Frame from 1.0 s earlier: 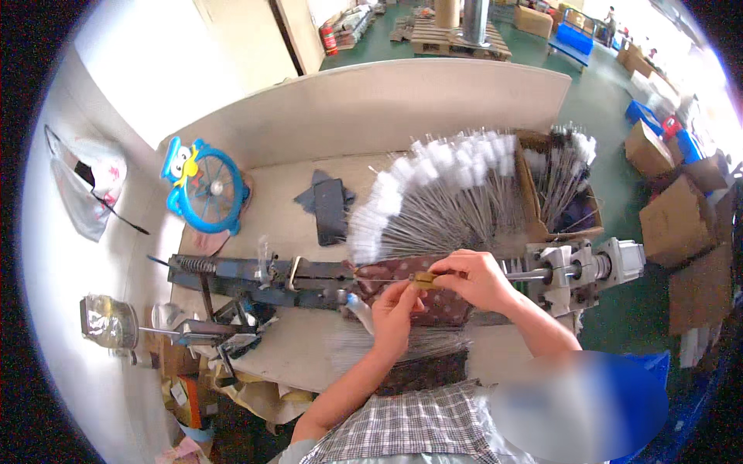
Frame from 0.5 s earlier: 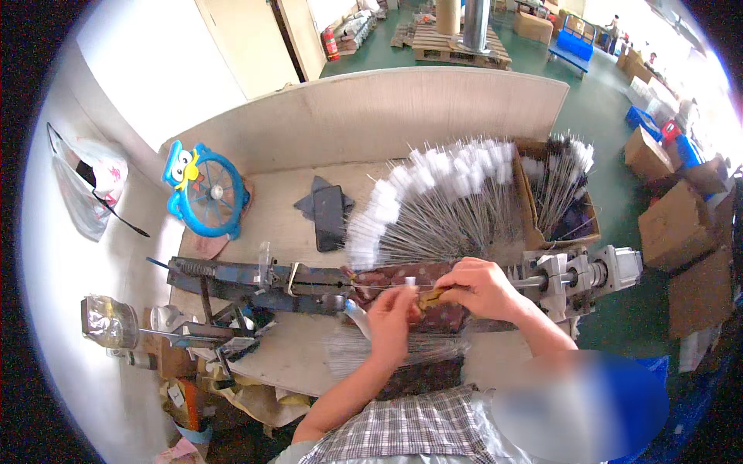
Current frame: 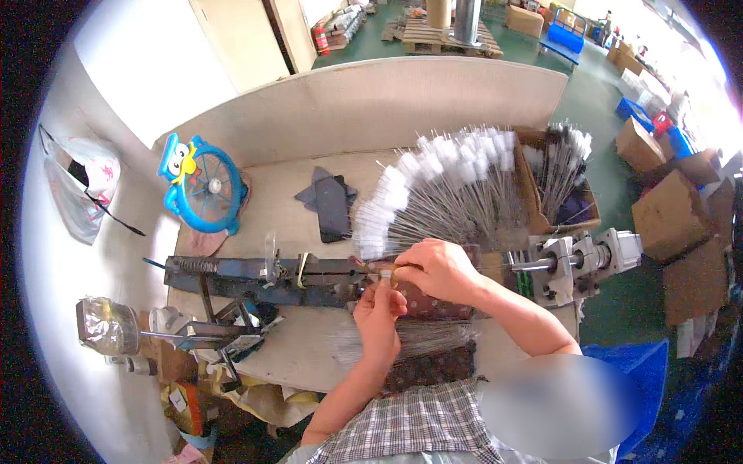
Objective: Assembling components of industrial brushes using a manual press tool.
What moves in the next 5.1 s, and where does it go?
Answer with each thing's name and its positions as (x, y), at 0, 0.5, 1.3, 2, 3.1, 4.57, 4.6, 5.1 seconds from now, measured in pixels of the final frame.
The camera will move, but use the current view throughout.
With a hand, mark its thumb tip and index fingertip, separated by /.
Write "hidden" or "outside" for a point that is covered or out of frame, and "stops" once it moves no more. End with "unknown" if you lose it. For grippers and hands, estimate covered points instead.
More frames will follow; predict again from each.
white-bristled wire brush: (388, 274) (380, 276) (385, 278) (389, 273) (386, 276) (400, 279) (401, 280) (433, 272)
left hand: (382, 282)/(393, 289) (361, 281)/(377, 283) (376, 283)/(383, 280) (380, 284)/(387, 279) (377, 283)/(385, 275) (356, 287)/(383, 277) (355, 287)/(383, 276) (298, 334)/(302, 328)
right hand: (401, 273)/(401, 265) (388, 285)/(386, 265) (399, 288)/(391, 270) (401, 285)/(396, 263) (402, 291)/(395, 273) (427, 291)/(425, 285) (429, 291)/(426, 286) (452, 333)/(450, 328)

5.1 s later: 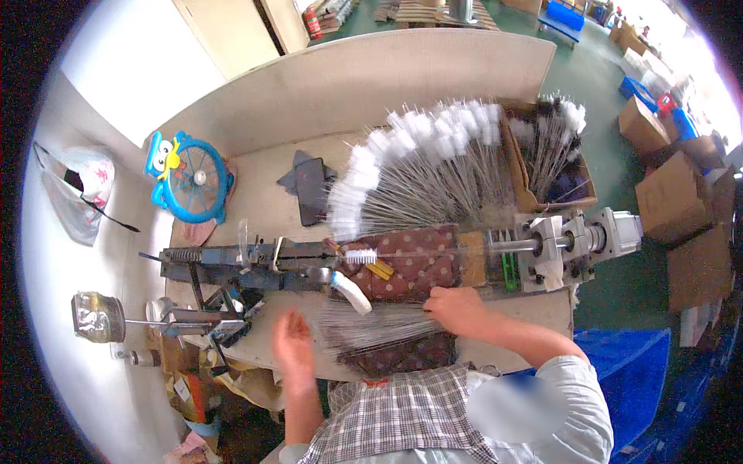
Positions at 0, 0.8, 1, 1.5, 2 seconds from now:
white-bristled wire brush: (401, 254) (401, 254) (401, 254) (411, 189) hidden
white lever handle: (351, 291) (351, 291) (333, 286) (286, 292) (286, 292)
thin bare metal wire: hidden (415, 305) (415, 307) (467, 247) (435, 248)
left hand: (281, 317)/(286, 311) (337, 298)/(342, 289) (323, 281)/(348, 287) (451, 268)/(445, 255) (412, 243)/(412, 218)
right hand: (435, 315)/(433, 310) (459, 301)/(452, 293) (462, 307)/(456, 296) (503, 228)/(490, 219) (466, 252)/(464, 248)

